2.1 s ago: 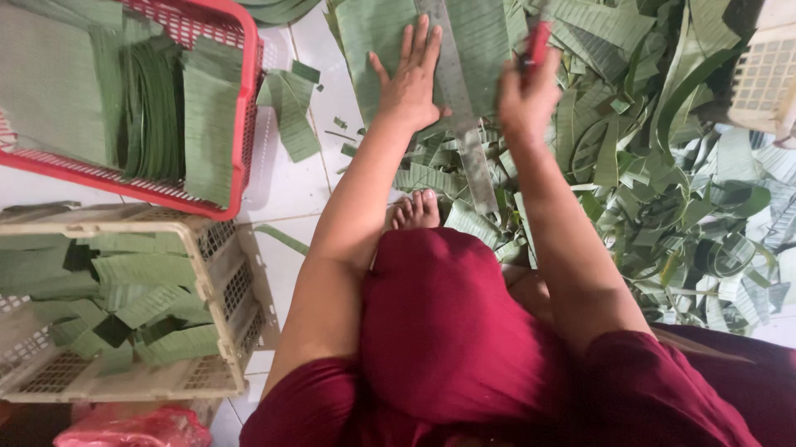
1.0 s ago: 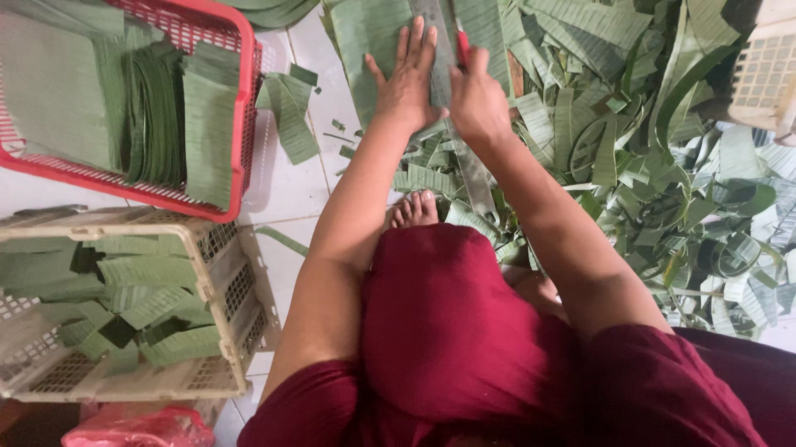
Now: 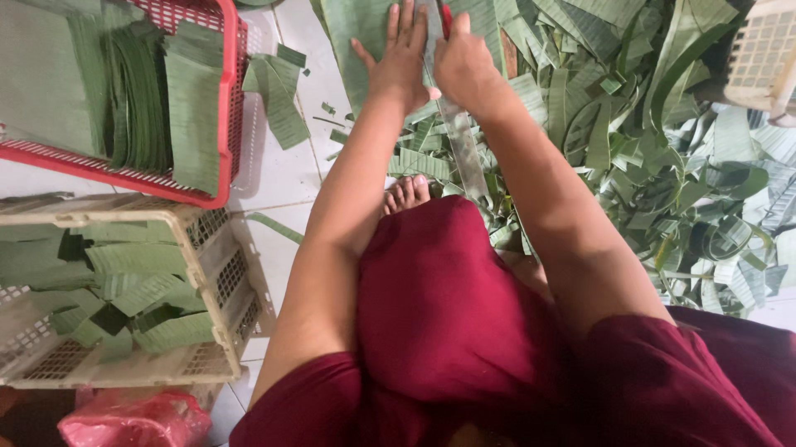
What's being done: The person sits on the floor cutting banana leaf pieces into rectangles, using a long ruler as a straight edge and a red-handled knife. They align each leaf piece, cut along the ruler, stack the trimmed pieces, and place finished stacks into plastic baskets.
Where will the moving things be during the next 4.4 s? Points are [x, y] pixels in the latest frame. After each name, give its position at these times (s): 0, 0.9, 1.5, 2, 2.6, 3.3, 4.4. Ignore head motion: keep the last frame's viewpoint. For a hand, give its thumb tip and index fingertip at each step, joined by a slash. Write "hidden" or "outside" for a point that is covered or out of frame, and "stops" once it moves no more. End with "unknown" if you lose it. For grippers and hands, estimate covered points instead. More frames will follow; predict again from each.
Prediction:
red-handled utility knife: [445, 19] [473, 122] [474, 125] [492, 127] outside [457, 61] [455, 16]
right hand: [435, 32]/[455, 19] [467, 140]/[483, 133] [469, 147]/[485, 141] [491, 151]/[502, 142] [436, 14]/[460, 7] [447, 88]/[461, 77] [441, 30]/[458, 23]

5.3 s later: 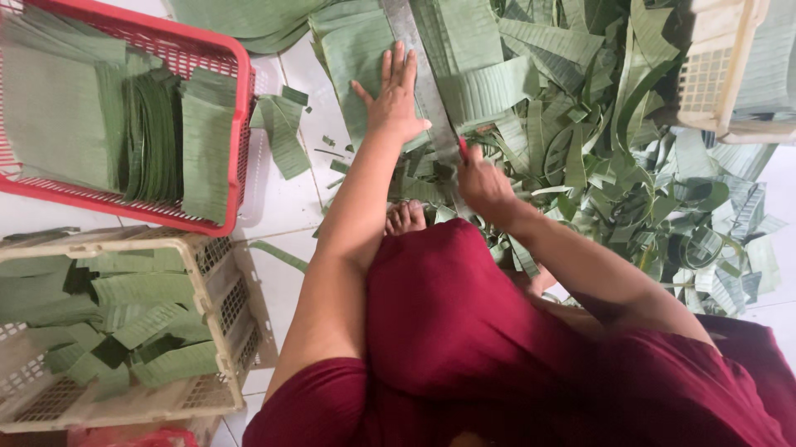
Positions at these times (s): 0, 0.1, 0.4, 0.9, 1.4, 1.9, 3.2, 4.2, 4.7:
red-handled utility knife: [463, 147] [466, 156] [477, 178] stops
bunch of narrow banana leaf rectangles: [468, 56] [468, 56] [468, 56] [470, 49] [460, 52] [458, 51] [467, 46] [530, 10] outside
left hand: [427, 128]/[410, 50] [428, 128]/[411, 50] [427, 128]/[410, 51] [425, 130]/[410, 53] [425, 132]/[407, 53] [425, 131]/[408, 54] [425, 131]/[409, 54] [410, 130]/[393, 54] [392, 134]/[374, 61]
right hand: [461, 165]/[471, 160] [466, 185]/[473, 178] [483, 119]/[483, 79] [509, 34]/[510, 15] [441, 48]/[495, 20] [450, 54]/[496, 39] [469, 78]/outside [523, 17]/outside outside

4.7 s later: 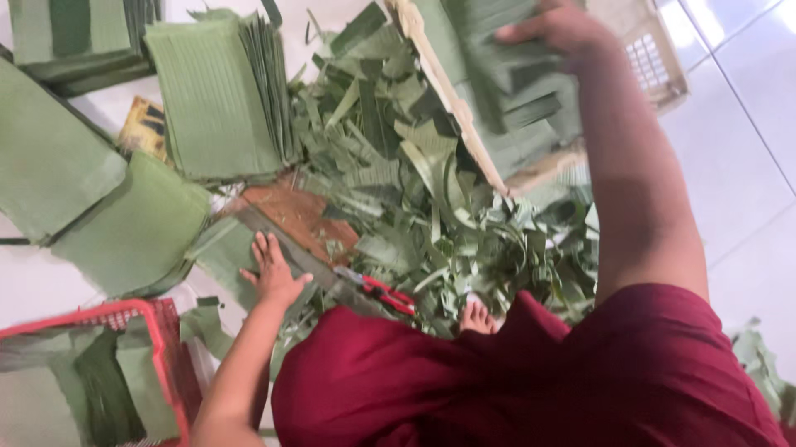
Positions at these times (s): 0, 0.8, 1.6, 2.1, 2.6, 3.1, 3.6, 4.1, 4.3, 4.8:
red-handled utility knife: [376, 289] [376, 289] [376, 289] [376, 289] [376, 289] [376, 289] [376, 289] [381, 278] [384, 268] [262, 187]
bunch of narrow banana leaf rectangles: [504, 56] [510, 21] [537, 1] [532, 12] [528, 22] hidden hidden hidden hidden hidden
left hand: [309, 278]/[268, 235] [310, 291]/[267, 250] [311, 286]/[267, 244] [309, 293]/[266, 251] [308, 293]/[265, 251] [312, 284]/[272, 244] [323, 266]/[279, 223] [328, 265]/[282, 220] [329, 267]/[283, 222] [333, 267]/[288, 222]
right hand: [505, 38]/[500, 25] outside outside unknown

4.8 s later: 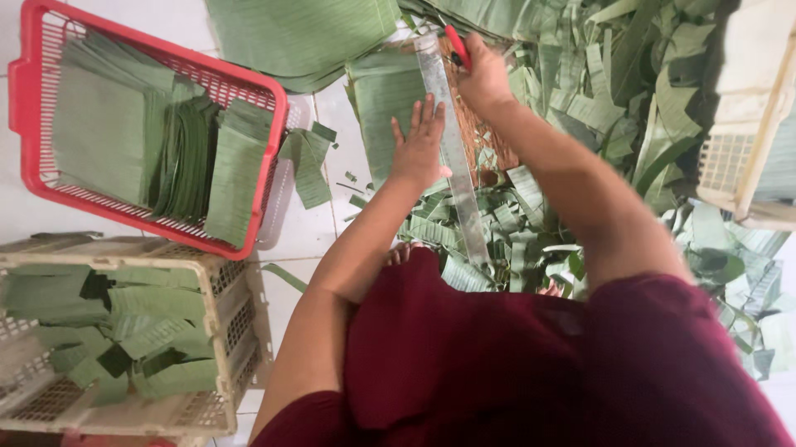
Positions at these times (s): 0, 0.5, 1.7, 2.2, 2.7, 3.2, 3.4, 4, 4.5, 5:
red-handled utility knife: [456, 45] hidden [566, 141] [526, 156] stops
long metal ruler: [451, 149] [451, 149] [551, 131] [557, 110] stops
left hand: [448, 176]/[439, 103] [450, 177]/[441, 101] [438, 172]/[433, 98] [449, 162]/[441, 90] [446, 168]/[438, 96] [441, 174]/[433, 103] [440, 174]/[431, 105] [438, 189]/[413, 113] stops
right hand: [457, 68]/[463, 42] [523, 46]/[540, 27] [547, 167]/[562, 153] [554, 325]/[551, 308] [561, 286]/[556, 273] [553, 279]/[542, 276] [501, 165]/[493, 154] [429, 153]/[437, 137] [426, 154]/[445, 127] [425, 151]/[442, 124]

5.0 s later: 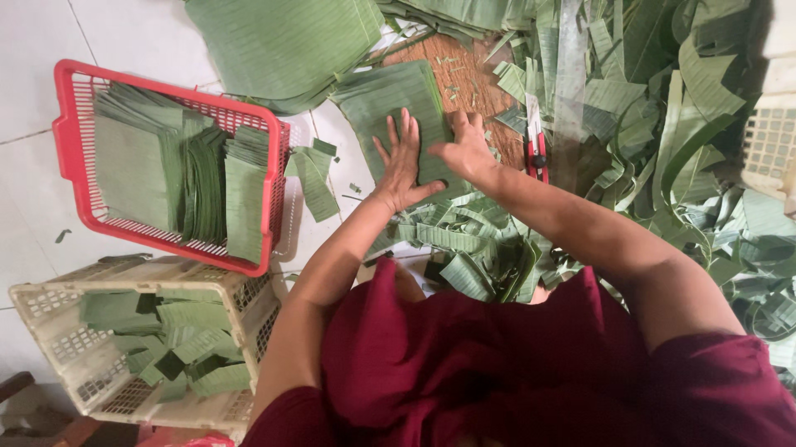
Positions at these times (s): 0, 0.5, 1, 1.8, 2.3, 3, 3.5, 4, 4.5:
long metal ruler: [570, 87] [570, 87] [570, 87] [569, 97] [595, 63] [527, 98] [459, 114] [450, 126] [456, 142]
squarish stack of banana leaf sheets: [400, 132] [397, 134] [437, 123] [444, 125] stops
left hand: [446, 190]/[410, 118] [447, 184]/[415, 118] [451, 164]/[442, 118] [429, 164]/[418, 125] [311, 363]/[322, 344] [401, 133]/[393, 104] [441, 149]/[435, 118] [443, 153]/[437, 101] [458, 166]/[439, 101]
right hand: [430, 152]/[448, 120] [436, 151]/[447, 118] [480, 131]/[488, 105] [556, 144]/[588, 118] [574, 161]/[589, 134] [543, 187]/[544, 157] [493, 201]/[491, 191] [484, 199]/[484, 200] [529, 182]/[540, 170]

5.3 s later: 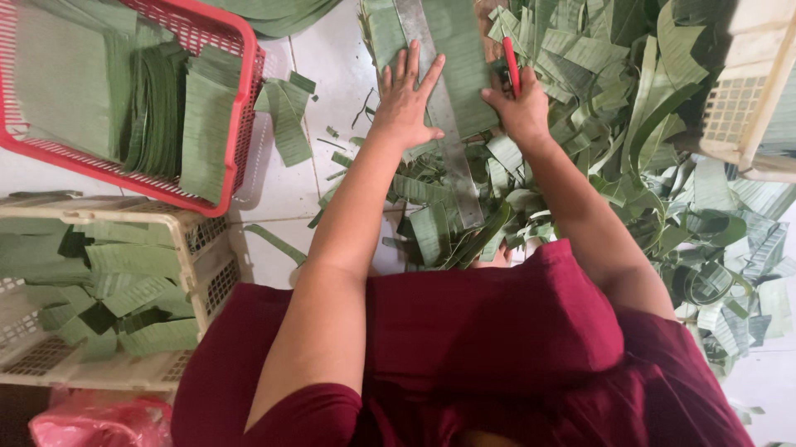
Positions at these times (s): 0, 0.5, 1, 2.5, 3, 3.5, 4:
red-handled utility knife: [511, 62] [517, 61] [498, 28] [488, 169] stops
left hand: [439, 137]/[440, 54] [437, 136]/[439, 54] [437, 137]/[438, 56] [436, 137]/[421, 49] [435, 136]/[419, 48] [428, 130]/[415, 43] [429, 132]/[410, 41]
right hand: [484, 93]/[509, 85] [480, 87]/[507, 79] [478, 47]/[482, 30] [474, 189]/[481, 185] [472, 189]/[480, 187] [467, 183]/[476, 180] [466, 183]/[475, 181]

